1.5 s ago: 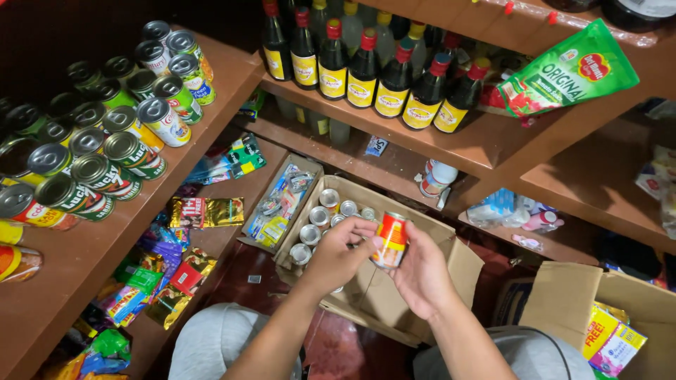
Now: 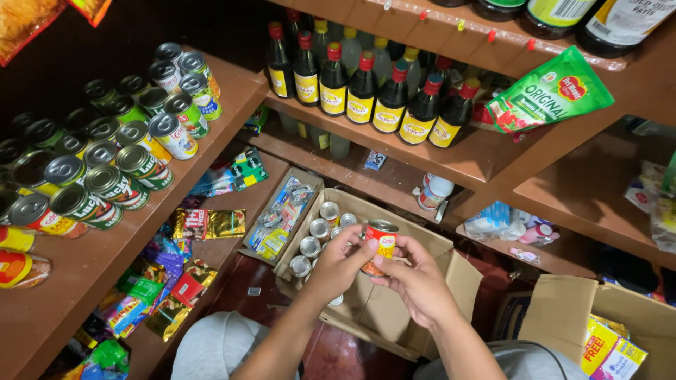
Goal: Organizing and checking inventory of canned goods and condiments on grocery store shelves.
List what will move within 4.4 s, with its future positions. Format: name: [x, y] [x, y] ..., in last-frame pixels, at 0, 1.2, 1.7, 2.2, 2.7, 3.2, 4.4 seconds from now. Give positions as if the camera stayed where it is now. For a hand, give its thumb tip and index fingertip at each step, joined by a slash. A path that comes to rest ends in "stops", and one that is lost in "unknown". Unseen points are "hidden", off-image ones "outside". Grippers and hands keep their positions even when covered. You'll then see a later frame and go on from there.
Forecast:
red and yellow can: [379, 247] [382, 244] [381, 248] [380, 250] [368, 263] [367, 264] [384, 259]
left hand: [373, 245]/[381, 236] [368, 259]/[375, 228] [367, 263]/[375, 232] [369, 249]/[372, 231] [367, 233]/[367, 248] [366, 238]/[371, 256] [367, 237]/[388, 241]
right hand: [381, 257]/[382, 241] [384, 268]/[393, 242] [385, 271]/[392, 242] [383, 266]/[388, 242] [386, 247]/[379, 258] [386, 249]/[370, 263] [397, 243]/[382, 238]

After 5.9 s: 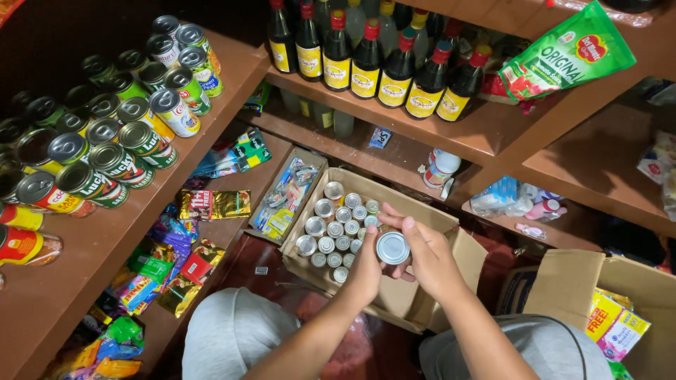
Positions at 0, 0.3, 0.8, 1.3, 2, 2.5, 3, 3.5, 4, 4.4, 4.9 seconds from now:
red and yellow can: [392, 247] [396, 246] [399, 247] [396, 246] [394, 235] [394, 229] [400, 241] [394, 250] [396, 240] [392, 232] [388, 211]
left hand: [369, 227]/[404, 242] [371, 228]/[404, 246] [372, 233]/[400, 246] [371, 231]/[400, 247] [370, 219]/[385, 215] [387, 224]/[373, 201] [388, 233]/[393, 220] [378, 244]/[380, 241] [391, 247]/[391, 240] [388, 236]/[384, 231] [387, 221]/[384, 218]
right hand: [409, 219]/[381, 222] [415, 216]/[386, 222] [417, 215]/[390, 224] [414, 215]/[387, 224] [415, 214]/[388, 213] [392, 250]/[400, 215] [419, 227]/[409, 223] [401, 252]/[402, 236] [390, 255]/[398, 243] [386, 236]/[396, 230] [385, 219]/[393, 216]

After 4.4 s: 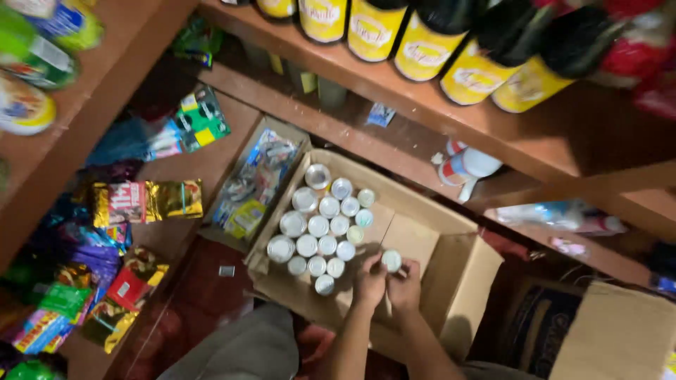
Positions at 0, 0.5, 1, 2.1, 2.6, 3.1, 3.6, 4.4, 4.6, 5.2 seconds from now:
red and yellow can: [391, 262] [387, 231] [383, 216] [380, 235] hidden hidden hidden hidden hidden hidden
left hand: [385, 262]/[380, 254] [385, 246]/[381, 237] [383, 238]/[374, 227] [381, 284]/[386, 285] [313, 306]/[319, 289] outside outside outside unknown
right hand: [383, 266]/[397, 258] [382, 240]/[392, 236] [378, 228]/[389, 224] [391, 273]/[377, 274] [329, 282]/[310, 280] outside outside outside outside unknown

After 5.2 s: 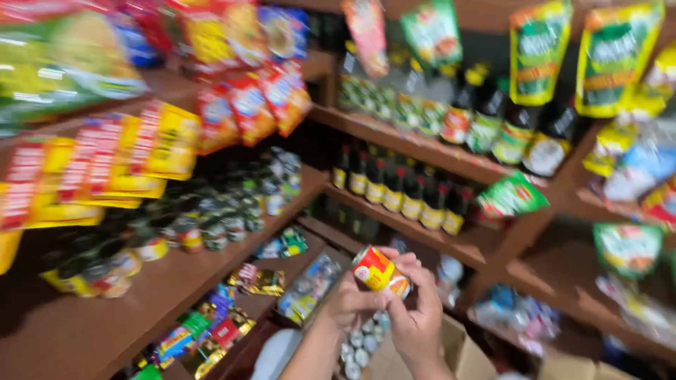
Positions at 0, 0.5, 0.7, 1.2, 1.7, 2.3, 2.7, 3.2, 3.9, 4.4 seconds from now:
red and yellow can: [381, 274] [441, 276] [442, 275] [439, 276] [433, 273] [435, 277] [430, 280] [433, 282] [418, 289] [409, 294]
left hand: [386, 300]/[394, 253] [446, 297]/[454, 271] [450, 294]/[460, 268] [450, 294]/[452, 271] [423, 261]/[439, 264] [439, 289]/[446, 267] [440, 284]/[444, 273] [436, 279]/[433, 260] [414, 284]/[416, 273] [408, 301]/[404, 282]
right hand: [387, 289]/[399, 270] [448, 289]/[455, 273] [451, 287]/[457, 273] [447, 289]/[453, 277] [434, 292]/[448, 275] [442, 291]/[446, 278] [435, 296]/[442, 287] [449, 293]/[447, 277] [436, 286]/[432, 275] [410, 296]/[410, 288]

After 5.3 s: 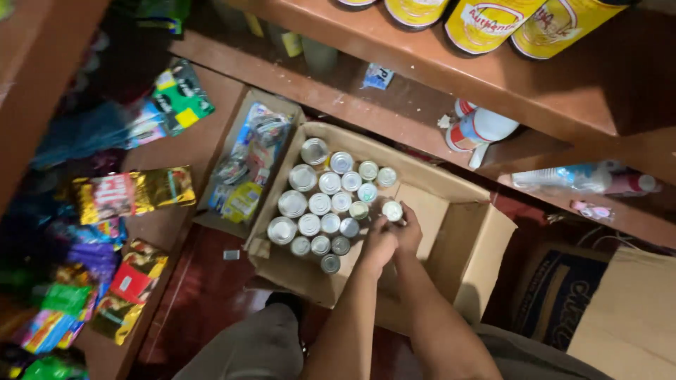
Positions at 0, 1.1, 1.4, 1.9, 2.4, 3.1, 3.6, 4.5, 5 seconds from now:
left hand: [393, 234]/[392, 216] [384, 214]/[379, 207] [373, 212]/[375, 197] [374, 218]/[377, 197] outside outside outside outside outside
right hand: [386, 219]/[400, 202] [389, 220]/[394, 214] [384, 234]/[383, 227] [381, 217]/[356, 220] outside outside outside outside outside

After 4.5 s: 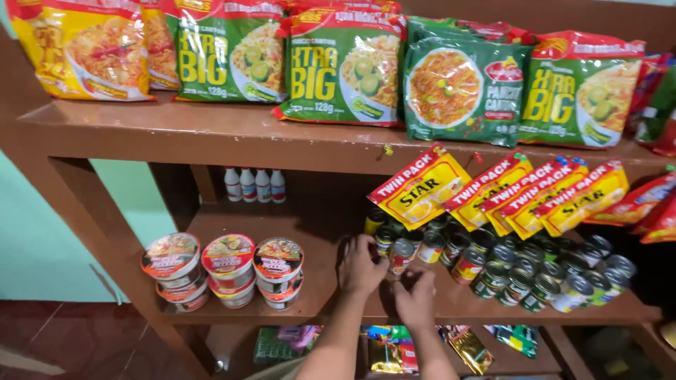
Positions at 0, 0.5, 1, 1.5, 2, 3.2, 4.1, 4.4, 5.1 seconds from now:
yellow can with blue lettering: [383, 242] [377, 255] [373, 269] [379, 264] [378, 267] outside outside outside outside
yellow and orange can: [413, 243] [413, 243] [413, 243] [408, 251] [419, 273] outside outside outside outside
red and white can: [400, 256] [400, 256] [391, 249] [381, 246] stops
left hand: [383, 257]/[371, 240] [385, 267]/[366, 243] [382, 282]/[364, 258] [386, 281]/[374, 259] [387, 283]/[370, 264] outside/[519, 373] outside outside outside
right hand: [397, 282]/[413, 271] [380, 298]/[387, 284] [392, 283]/[404, 262] [399, 272]/[424, 240] [404, 270]/[435, 270] outside/[531, 374] outside outside outside

